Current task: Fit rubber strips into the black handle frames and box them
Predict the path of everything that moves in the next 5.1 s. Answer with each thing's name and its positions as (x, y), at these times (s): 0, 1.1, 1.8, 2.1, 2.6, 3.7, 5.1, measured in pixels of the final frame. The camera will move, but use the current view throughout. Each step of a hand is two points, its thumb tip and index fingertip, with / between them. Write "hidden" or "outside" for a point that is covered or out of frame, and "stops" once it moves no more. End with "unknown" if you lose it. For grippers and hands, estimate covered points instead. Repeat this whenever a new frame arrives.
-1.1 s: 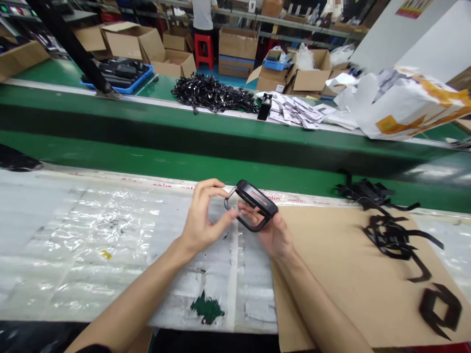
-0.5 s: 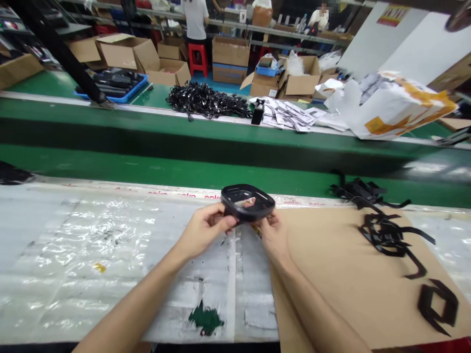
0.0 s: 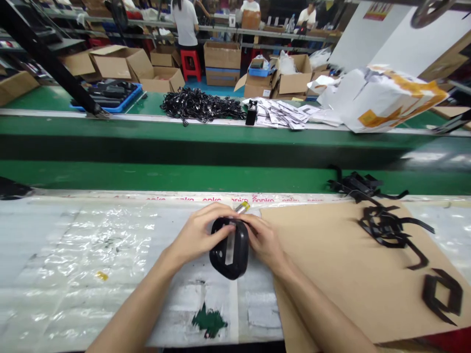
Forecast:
black handle frame: (230, 248) (234, 239) (221, 220) (222, 220) (237, 245) (248, 254) (249, 237)
left hand: (231, 223)/(235, 213) (231, 221)/(236, 214) (214, 204)/(211, 198) (213, 219)/(219, 192) (235, 226)/(241, 218) (240, 227)/(240, 227) (231, 213)/(229, 233)
right hand: (242, 224)/(234, 217) (240, 221)/(240, 211) (251, 227)/(244, 226) (251, 219)/(244, 221) (243, 219)/(242, 228) (249, 225)/(243, 220) (272, 209)/(252, 214)

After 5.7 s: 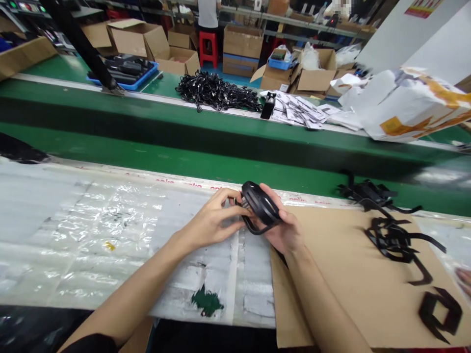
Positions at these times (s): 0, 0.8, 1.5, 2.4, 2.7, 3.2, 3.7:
black handle frame: (260, 208) (262, 220) (252, 223) outside outside stops
left hand: (242, 222)/(251, 215) (242, 201)/(245, 212) (241, 197)/(247, 209) (249, 209)/(247, 212) (251, 212)/(248, 212) (253, 214)/(249, 212) (257, 218)/(253, 221)
right hand: (277, 209)/(262, 186) (263, 211)/(257, 192) (261, 213)/(258, 211) outside (374, 325)/(361, 323) (413, 283)/(405, 281) (396, 248)/(389, 249)

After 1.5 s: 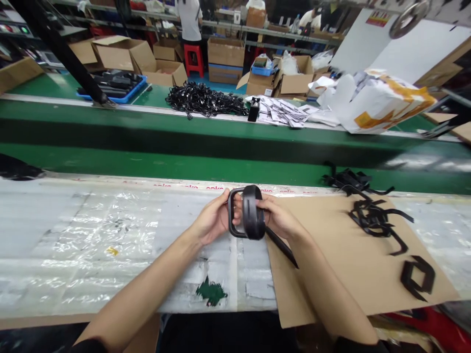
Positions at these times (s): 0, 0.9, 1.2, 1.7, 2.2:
black handle frame: (247, 213) outside outside stops
left hand: (234, 190)/(240, 201) (244, 203)/(242, 205) (245, 205)/(243, 205) (247, 206)/(244, 206) (251, 209)/(248, 213)
right hand: (253, 203)/(251, 202) outside (366, 298)/(355, 299) (389, 252)/(384, 252) (371, 221)/(367, 224)

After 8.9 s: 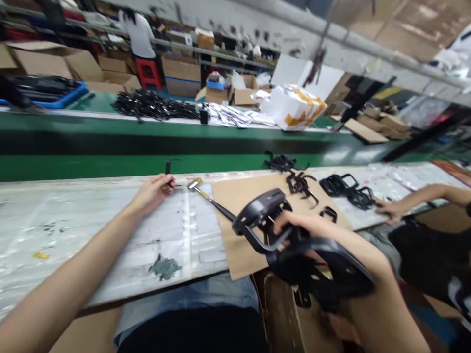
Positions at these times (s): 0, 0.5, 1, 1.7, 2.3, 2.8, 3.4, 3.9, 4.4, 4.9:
black rubber strip: (169, 173) (147, 168) (151, 159) (169, 118) (194, 127) (215, 132) (189, 133) (185, 149) (180, 137) (159, 141)
black handle frame: (324, 270) (223, 160) (211, 154) (177, 146) (183, 156) (177, 144) (182, 149) (180, 152) (181, 154) (173, 142)
black handle frame: (294, 263) (219, 180) (197, 148) stops
black handle frame: (261, 218) (188, 157) (169, 99) stops
left hand: (173, 176)/(171, 181) (152, 170)/(156, 178) (151, 162)/(163, 169) (164, 125)/(168, 124) (179, 139)/(177, 129) (168, 127)/(169, 136) (185, 142)/(181, 138) (166, 125)/(180, 138) (172, 129)/(178, 143) (158, 120)/(169, 140)
right hand: (289, 254)/(280, 240) (218, 172)/(214, 169) (214, 138)/(213, 148) (184, 137)/(182, 137) (205, 126)/(198, 120) (220, 122)/(219, 123) (193, 134)/(194, 134) (190, 135)/(195, 135) (194, 139)/(195, 141) (183, 135)/(190, 119)

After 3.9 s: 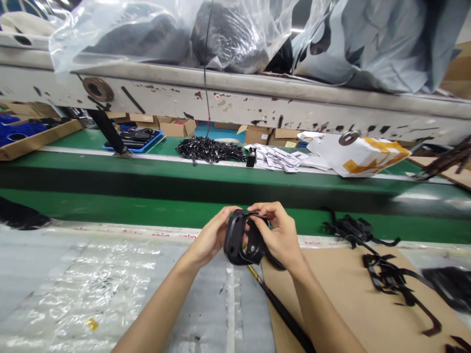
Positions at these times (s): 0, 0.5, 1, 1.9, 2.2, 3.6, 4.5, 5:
black rubber strip: (249, 233) (243, 215) (225, 226) (229, 226) (227, 228) hidden hidden hidden
black handle frame: (244, 237) (243, 237) (239, 229) (245, 227) (244, 227) (225, 258) (222, 253) (234, 231)
left hand: (233, 206)/(240, 210) (237, 208)/(238, 215) (226, 201)/(232, 220) (229, 203)/(231, 219) (228, 207)/(230, 224) (210, 204)/(227, 227) (238, 227)/(236, 228) (236, 220)/(231, 224)
right hand: (255, 215)/(261, 217) (258, 217)/(262, 225) (253, 224)/(261, 202) (243, 231)/(244, 197) (242, 239)/(244, 198) (223, 256)/(228, 260) (219, 254)/(229, 263) (233, 230)/(227, 251)

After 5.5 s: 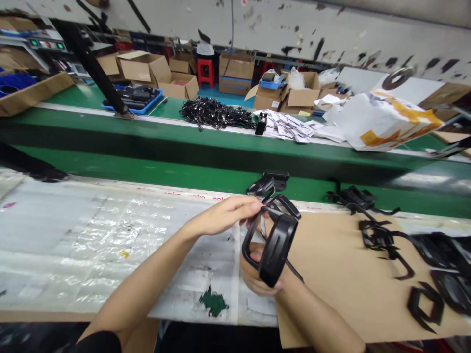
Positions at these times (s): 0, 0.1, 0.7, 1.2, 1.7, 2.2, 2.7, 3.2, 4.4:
black handle frame: (271, 246) (258, 254) (227, 221) (230, 224) (231, 223) (229, 223) (227, 224) (219, 232) (220, 217)
hammer with black grip and yellow tip: (289, 267) (289, 267) (267, 234) (252, 257) (252, 256) (276, 245) (273, 239) (271, 233) (256, 247)
left hand: (268, 210)/(265, 226) (265, 210)/(275, 223) (230, 211)/(228, 206) (231, 212)/(219, 223) (233, 212)/(221, 229) (232, 211)/(222, 228) (230, 211)/(218, 227) (217, 201)/(203, 220) (221, 199)/(210, 213)

